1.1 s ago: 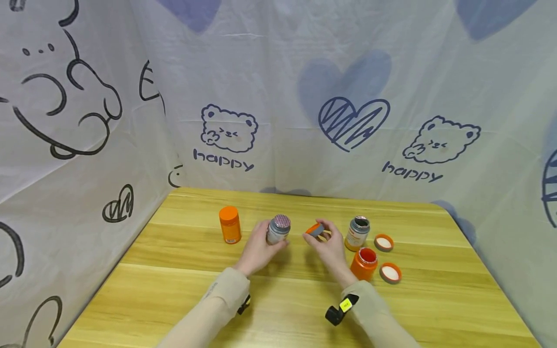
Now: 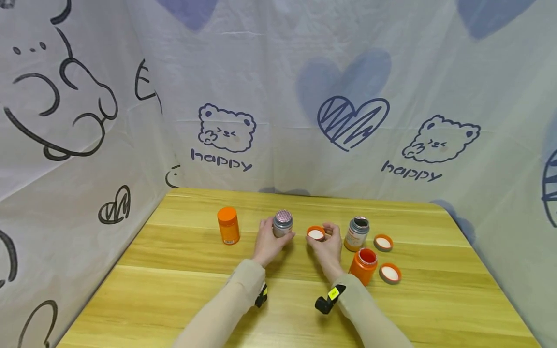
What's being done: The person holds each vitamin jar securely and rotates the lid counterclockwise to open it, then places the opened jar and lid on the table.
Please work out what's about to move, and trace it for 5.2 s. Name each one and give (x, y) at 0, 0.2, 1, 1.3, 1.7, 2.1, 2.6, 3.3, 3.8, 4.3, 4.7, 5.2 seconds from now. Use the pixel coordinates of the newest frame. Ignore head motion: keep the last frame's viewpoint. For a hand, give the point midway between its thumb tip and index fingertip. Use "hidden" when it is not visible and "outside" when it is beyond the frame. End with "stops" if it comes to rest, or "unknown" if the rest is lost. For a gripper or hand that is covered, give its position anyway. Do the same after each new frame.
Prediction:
right hand: (312, 228) (311, 229) (311, 230) (311, 231) (311, 233) (312, 233) (312, 232) (311, 232) (311, 232) (311, 232) (310, 230) (309, 214)

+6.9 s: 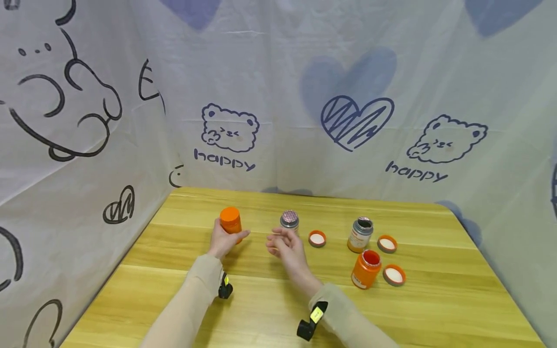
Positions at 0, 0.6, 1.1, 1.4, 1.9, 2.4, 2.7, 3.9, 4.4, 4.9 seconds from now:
orange vitamin jar: (231, 227) (236, 228) (240, 226) (246, 232) (265, 252) (279, 264) (282, 266) (280, 271) stops
plain orange lid: (230, 215) (234, 217) (241, 214) (250, 218) (274, 241) (291, 256) stops
left hand: (238, 222) (243, 226) (248, 226) (254, 231) (270, 252) (279, 264) (282, 266) (282, 271) stops
right hand: (272, 231) (276, 238) (279, 237) (283, 232) (289, 230) (284, 245) (286, 248) (287, 254) stops

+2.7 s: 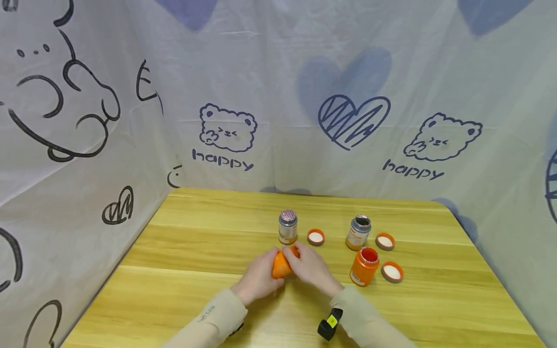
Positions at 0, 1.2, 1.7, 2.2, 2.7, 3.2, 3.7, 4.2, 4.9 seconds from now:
orange vitamin jar: (281, 265) (279, 270) (279, 270) (278, 271) (277, 270) (276, 270) (276, 270) (276, 269) (279, 250)
plain orange lid: (293, 253) (293, 256) (293, 256) (292, 256) (290, 257) (289, 257) (290, 258) (289, 256) (290, 242)
left hand: (281, 264) (281, 269) (282, 269) (281, 269) (281, 269) (282, 269) (281, 270) (282, 268) (279, 247)
right hand: (285, 247) (286, 252) (287, 253) (286, 253) (283, 252) (282, 250) (281, 251) (280, 250) (288, 226)

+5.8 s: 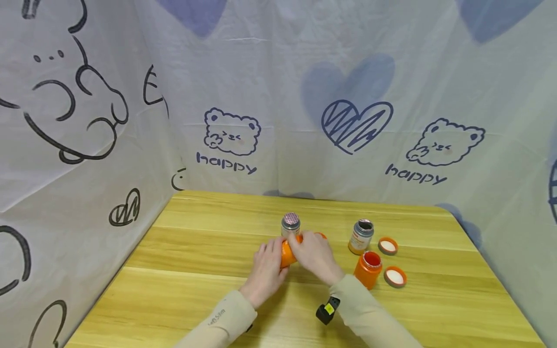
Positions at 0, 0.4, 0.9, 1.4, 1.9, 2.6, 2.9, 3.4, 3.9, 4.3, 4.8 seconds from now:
orange vitamin jar: (286, 254) (286, 258) (281, 268) (277, 277) (277, 278) (280, 263) (281, 260) stops
plain orange lid: (298, 242) (296, 245) (293, 257) (292, 265) (293, 266) (294, 252) (293, 253) (294, 250) stops
left hand: (285, 250) (286, 253) (288, 266) (288, 275) (288, 275) (284, 261) (281, 256) stops
right hand: (291, 238) (289, 239) (285, 248) (285, 258) (284, 258) (282, 242) (289, 230) (287, 232) (285, 237) (285, 239) (283, 241)

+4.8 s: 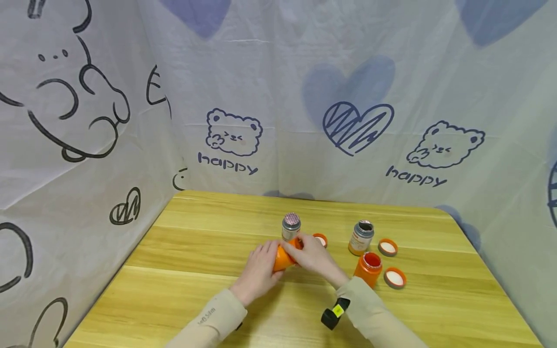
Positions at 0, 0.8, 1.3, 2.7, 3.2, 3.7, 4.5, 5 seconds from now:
orange vitamin jar: (283, 258) (279, 265) (276, 270) (279, 260) (281, 257) (281, 256) (282, 257) (279, 263)
plain orange lid: (295, 247) (293, 254) (293, 258) (294, 252) (295, 251) (296, 252) stops
left hand: (282, 253) (286, 266) (286, 268) (282, 257) (280, 253) (280, 253) (280, 254) (283, 262)
right hand: (284, 242) (280, 251) (280, 259) (291, 228) (291, 231) (288, 238) (288, 243) (285, 251)

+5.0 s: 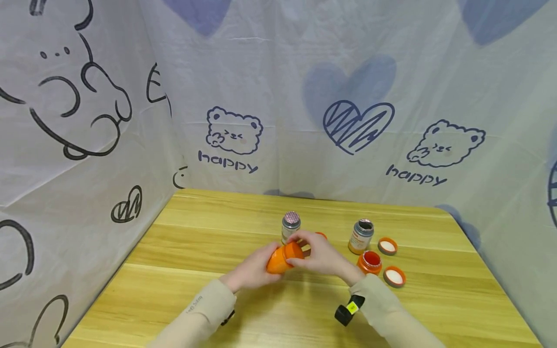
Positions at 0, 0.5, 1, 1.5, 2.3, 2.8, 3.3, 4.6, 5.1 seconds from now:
right hand: (285, 249) (285, 258) (284, 256) (295, 225) (289, 237) (288, 240) stops

